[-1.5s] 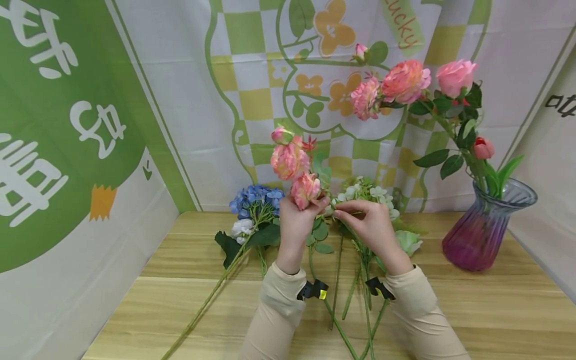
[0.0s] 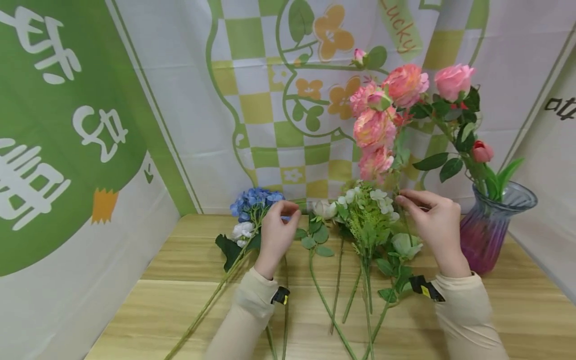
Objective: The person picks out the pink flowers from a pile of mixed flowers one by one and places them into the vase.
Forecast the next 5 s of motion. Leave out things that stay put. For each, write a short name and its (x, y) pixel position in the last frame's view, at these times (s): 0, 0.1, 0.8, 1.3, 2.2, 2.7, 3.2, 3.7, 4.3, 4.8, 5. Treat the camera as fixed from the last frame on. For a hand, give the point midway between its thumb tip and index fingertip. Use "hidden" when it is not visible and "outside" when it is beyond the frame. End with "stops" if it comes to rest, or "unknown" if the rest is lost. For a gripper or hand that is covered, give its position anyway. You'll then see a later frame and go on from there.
peach-pink peony sprig with bud: (383, 152) (393, 148) (451, 124) (482, 101) (532, 60) (539, 62) (533, 76) (525, 93) (521, 107) (518, 116) (511, 122)
left hand: (292, 209) (291, 211) (282, 221) (272, 229) (251, 237) (240, 239) (233, 240) (229, 240) stops
right hand: (389, 194) (397, 192) (446, 172) (477, 152) (509, 121) (515, 121) (508, 135) (505, 146) (504, 155) (499, 161) (495, 164)

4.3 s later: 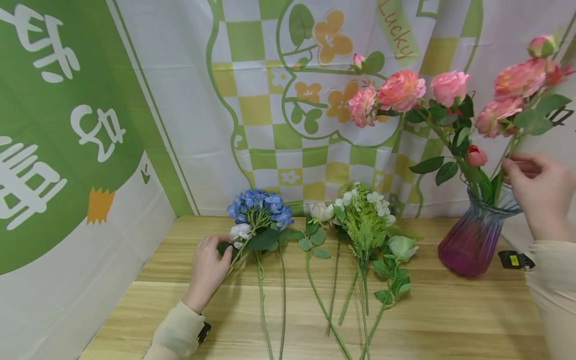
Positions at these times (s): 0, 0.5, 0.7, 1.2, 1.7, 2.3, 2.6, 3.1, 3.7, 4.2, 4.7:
peach-pink peony sprig with bud: (514, 113) (511, 122) (504, 127) (499, 132) (499, 138) (498, 141) (497, 142) (496, 151) (498, 151) (497, 155) (498, 159)
right hand: (497, 159) (493, 165) (489, 168) (485, 174) (486, 175) (486, 172) (487, 171) (486, 186) (495, 181) (495, 184) (494, 186)

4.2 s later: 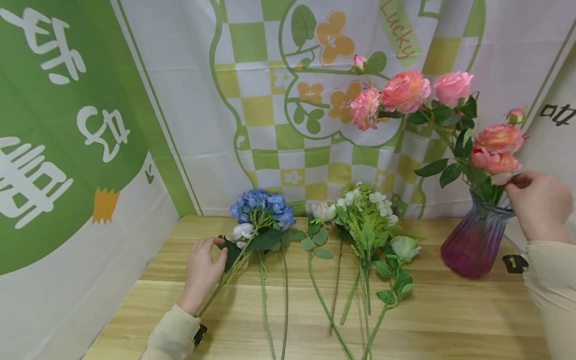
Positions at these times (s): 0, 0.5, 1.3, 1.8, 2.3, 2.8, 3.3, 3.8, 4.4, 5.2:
magenta rose: (286, 271) (286, 271) (286, 271) (286, 271) (286, 271) (284, 274) (285, 273) (288, 270) (287, 259) (263, 251)
blue hydrangea: (263, 208) (263, 208) (263, 208) (263, 208) (263, 208) (263, 208) (263, 208) (264, 204) (265, 199) (264, 195)
left hand: (220, 245) (224, 245) (253, 247) (271, 251) (279, 266) (275, 264) (278, 265) (277, 262) (280, 249) (258, 239)
right hand: (498, 185) (497, 186) (488, 182) (441, 201) (428, 205) (441, 204) (448, 203) stops

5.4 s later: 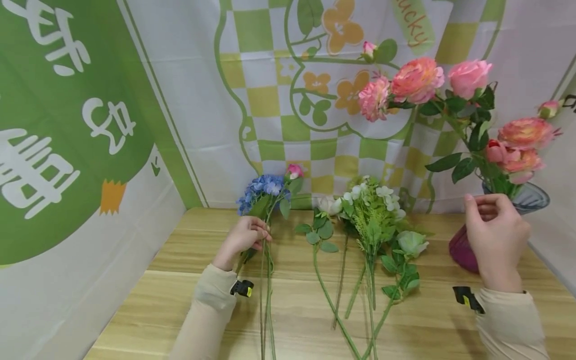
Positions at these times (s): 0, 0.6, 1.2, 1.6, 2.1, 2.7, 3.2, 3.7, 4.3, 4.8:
magenta rose: (265, 243) (266, 232) (258, 220) (251, 214) (250, 208) (261, 199) (264, 188) (258, 172) (282, 169) (298, 170)
blue hydrangea: (265, 195) (280, 209) stops
left hand: (260, 230) (259, 225) (250, 212) (246, 208) (245, 202) (257, 193) (260, 189) (262, 184) (286, 185) (302, 187)
right hand: (460, 199) (453, 200) (446, 201) (444, 201) (429, 201) (414, 201) (400, 196) (387, 193) (369, 191) (358, 190)

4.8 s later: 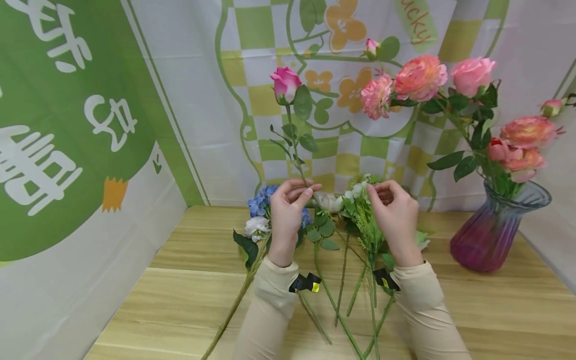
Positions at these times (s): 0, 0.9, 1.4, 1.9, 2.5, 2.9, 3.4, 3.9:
magenta rose: (300, 168) (305, 173) (308, 178) (309, 177) (324, 176) (335, 168) (361, 167) (389, 161)
left hand: (304, 185) (314, 190) (318, 195) (319, 196) (316, 194) (305, 196) (299, 204) (290, 209)
right hand: (360, 188) (334, 199) (328, 207) (328, 208) (335, 206) (341, 203) (365, 200) (391, 191)

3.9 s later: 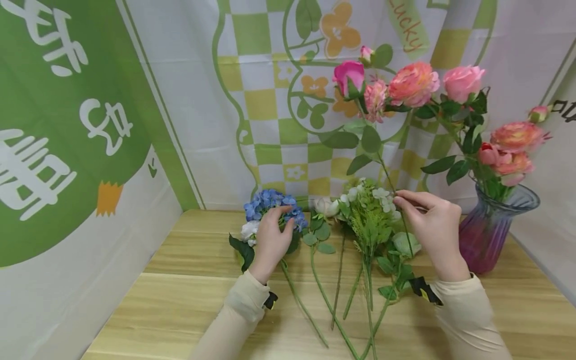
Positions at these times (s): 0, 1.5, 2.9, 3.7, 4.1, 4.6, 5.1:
magenta rose: (383, 165) (506, 97) (514, 69) (451, 73) (459, 78) (474, 92) (492, 103)
left hand: (286, 212) (262, 225) (246, 224) stops
right hand: (386, 195) (490, 143) (500, 114) (474, 111) (478, 118) (485, 132) (497, 146)

